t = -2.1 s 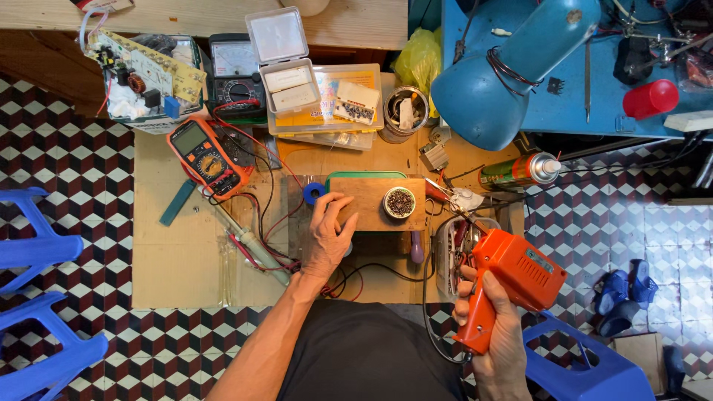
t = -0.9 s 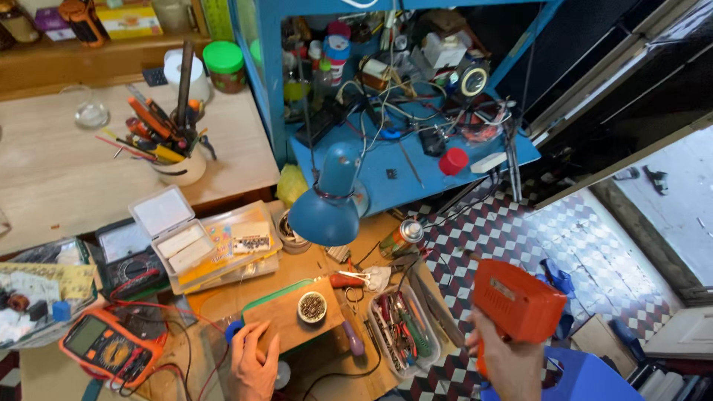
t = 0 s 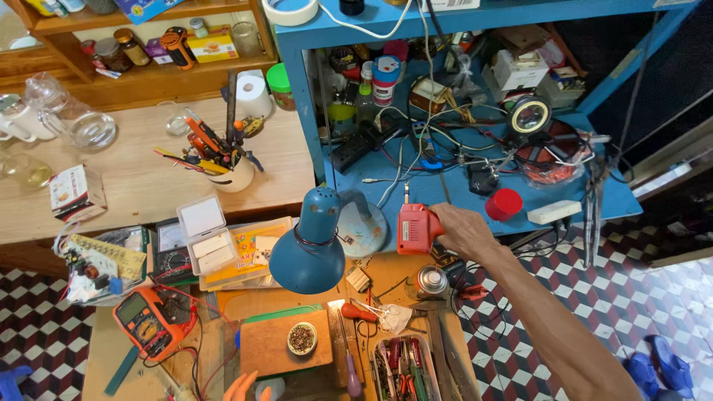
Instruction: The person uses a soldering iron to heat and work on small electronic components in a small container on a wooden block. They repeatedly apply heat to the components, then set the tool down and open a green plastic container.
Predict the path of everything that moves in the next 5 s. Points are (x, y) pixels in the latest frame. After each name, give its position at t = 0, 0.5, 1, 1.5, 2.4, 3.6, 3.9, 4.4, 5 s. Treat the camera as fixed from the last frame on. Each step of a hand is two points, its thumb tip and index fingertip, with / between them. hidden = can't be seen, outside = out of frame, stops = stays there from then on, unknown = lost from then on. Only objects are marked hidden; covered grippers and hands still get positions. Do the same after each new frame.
orange soldering gun: (416, 228) (412, 227) (432, 224) (457, 317) (422, 340) (212, 372) (228, 371) (229, 362) (237, 349)
purple-handled screwdriver: (350, 365) (350, 365) (350, 365) (350, 365) (350, 365) (350, 365) (350, 365) (344, 356) (361, 378)
left hand: (275, 369)/(256, 350) (276, 375)/(261, 363) (303, 377)/(293, 359) (374, 369)/(373, 349) (353, 390)/(355, 365) (207, 368)/(222, 359) (222, 369)/(234, 357) (227, 368)/(239, 355) (236, 349)/(248, 339)
right hand: (443, 233)/(434, 211) (426, 241)/(427, 211) (450, 243)/(455, 211) (455, 347)/(430, 337) (394, 371)/(391, 359) (411, 379)/(412, 388) (344, 374)/(350, 370) (339, 368)/(350, 360) (376, 399)/(381, 380)

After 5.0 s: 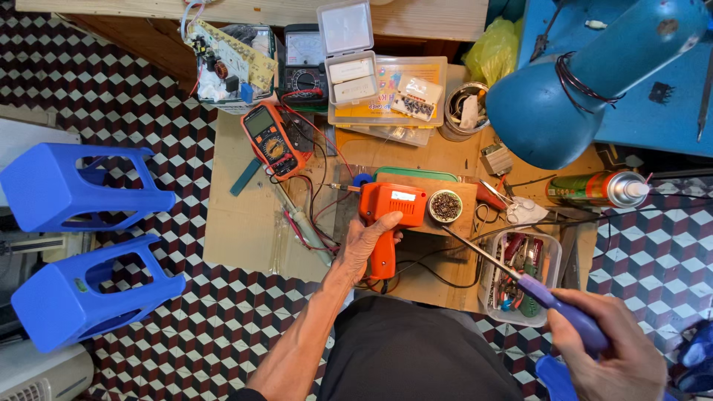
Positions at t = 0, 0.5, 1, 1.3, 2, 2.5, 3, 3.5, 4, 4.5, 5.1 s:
orange soldering gun: (390, 214) (383, 199) (384, 210) (383, 227) (376, 238) (391, 253) (405, 257) (404, 256) (404, 261) (416, 272) (373, 200)
purple-handled screwdriver: (535, 290) (503, 284) (532, 269) (519, 273) (506, 273) (513, 296) (512, 301) (504, 305) (502, 304) (530, 301) (536, 283)
left hand: (397, 216)/(396, 206) (384, 198)/(390, 190) (374, 191)/(389, 198) (370, 208)/(409, 225) (365, 216)/(404, 253) (369, 217)/(413, 258) (389, 219)/(424, 269) (386, 221)/(417, 268) (386, 230)/(411, 280) (386, 260)/(422, 270) (381, 233)/(354, 171)
right hand: (558, 319)/(565, 301) (529, 299)/(529, 284) (557, 295)/(561, 278) (552, 295)/(550, 277) (534, 303)/(536, 271) (527, 313)/(521, 287) (508, 316)/(500, 290) (505, 324)/(494, 288) (501, 321)/(491, 286) (524, 309)/(513, 286) (538, 296)/(541, 273)

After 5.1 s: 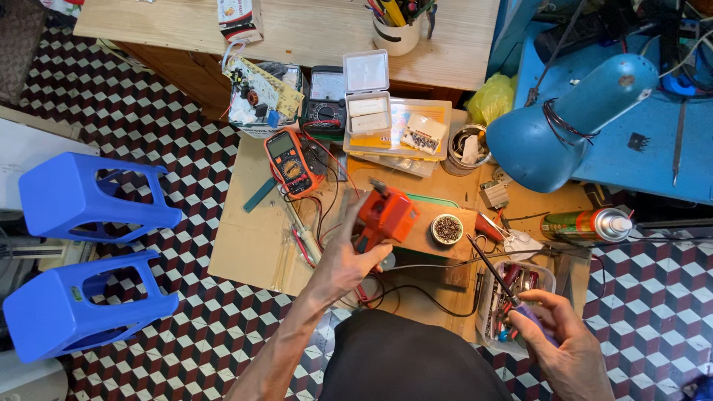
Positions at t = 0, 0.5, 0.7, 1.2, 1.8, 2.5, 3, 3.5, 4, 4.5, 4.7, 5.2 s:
orange soldering gun: (384, 217) (394, 223) (396, 226) (393, 223) (393, 224) (389, 222) (389, 220) stops
purple-handled screwdriver: (521, 309) (492, 274) (472, 261) (416, 246) (356, 265) (335, 247) (337, 232) (341, 233) (296, 243) (306, 255) (307, 255) (273, 250)
left hand: (389, 247)/(370, 190) (391, 257)/(386, 206) (391, 258)/(385, 208) (396, 253)/(370, 229) (395, 257)/(370, 240) (372, 261)/(371, 242) (372, 260)/(373, 240) (373, 259)/(373, 239) (363, 264)/(363, 233) (366, 263)/(365, 241) (364, 262)/(365, 244) (361, 259)/(364, 251)
right hand: (523, 321)/(526, 302) (501, 293)/(499, 271) (480, 271)/(494, 254) (434, 251)/(449, 238) (404, 265)/(413, 251) (412, 265)/(405, 252) (395, 249)/(399, 239) (397, 242)/(408, 243) (376, 263)/(386, 254) (368, 272)/(382, 264) (373, 273)/(385, 267) (358, 293)/(348, 269)

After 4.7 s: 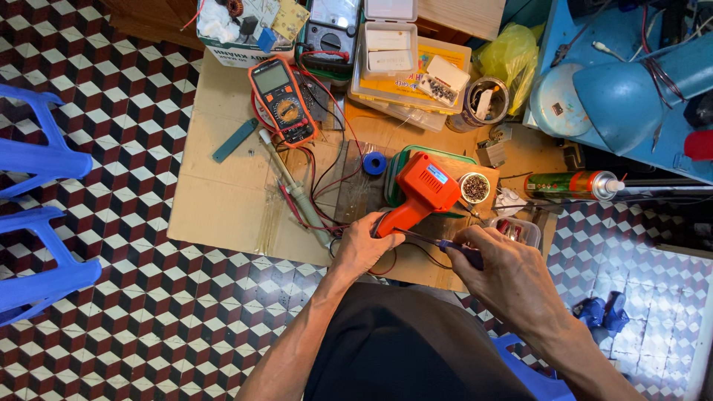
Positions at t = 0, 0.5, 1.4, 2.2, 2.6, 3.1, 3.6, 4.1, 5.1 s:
orange soldering gun: (424, 188) (420, 189) (420, 190) (425, 196) (462, 207) (706, 334) (620, 314) (566, 258) (528, 233)
purple-handled screwdriver: (450, 246) (401, 241) (412, 233) (537, 284) (600, 297) outside outside hidden hidden
left hand: (400, 237)/(392, 216) (395, 234)/(390, 224) (394, 235)/(390, 227) (414, 236)/(399, 218) (467, 254)/(450, 265) (684, 363)/(651, 341) (489, 245)/(467, 225) (484, 206)/(476, 175) (475, 206)/(466, 174)
right hand: (450, 253)/(457, 245) (431, 274)/(417, 249) (416, 240)/(430, 237) (518, 296)/(531, 281) (566, 292)/(560, 274) (676, 341)/(601, 280) (571, 307)/(573, 292) (532, 262)/(525, 261) (498, 242)/(495, 237)

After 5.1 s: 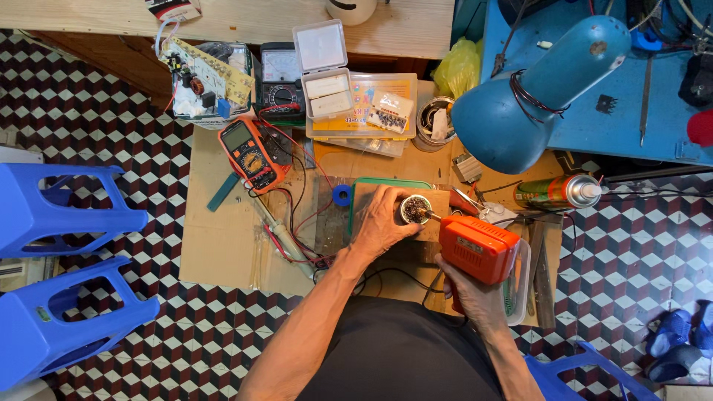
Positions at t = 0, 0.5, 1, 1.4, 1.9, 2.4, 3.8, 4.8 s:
orange soldering gun: (477, 252) (482, 258) (479, 259) (485, 264) (485, 273) (486, 269) (520, 327) (593, 141)
right hand: (440, 264)/(444, 257) (445, 264)/(452, 251) (442, 266)/(452, 252) (447, 271)/(459, 253) (447, 278)/(470, 253) (447, 274)/(458, 260) (479, 300)/(487, 293) (578, 125)/(566, 126)

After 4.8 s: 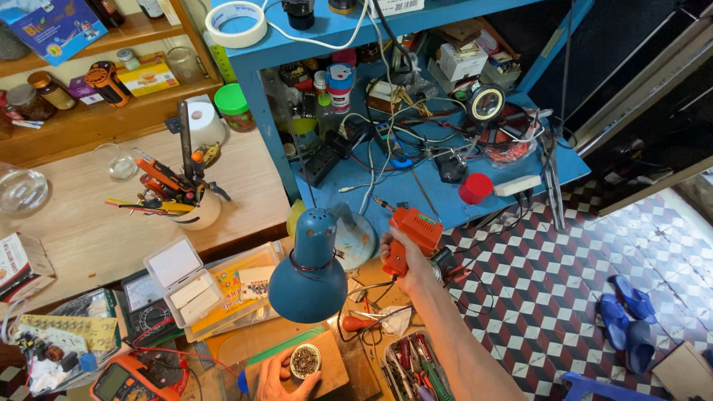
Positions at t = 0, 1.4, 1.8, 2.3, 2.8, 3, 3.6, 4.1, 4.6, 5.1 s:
orange soldering gun: (412, 235) (405, 218) stops
small round white container of components: (304, 360) (290, 356) stops
left hand: (316, 376)/(297, 347) outside outside outside outside outside outside outside outside outside/(273, 362)
right hand: (395, 230)/(391, 233) (395, 356)/(397, 348) outside outside outside outside outside outside outside outside

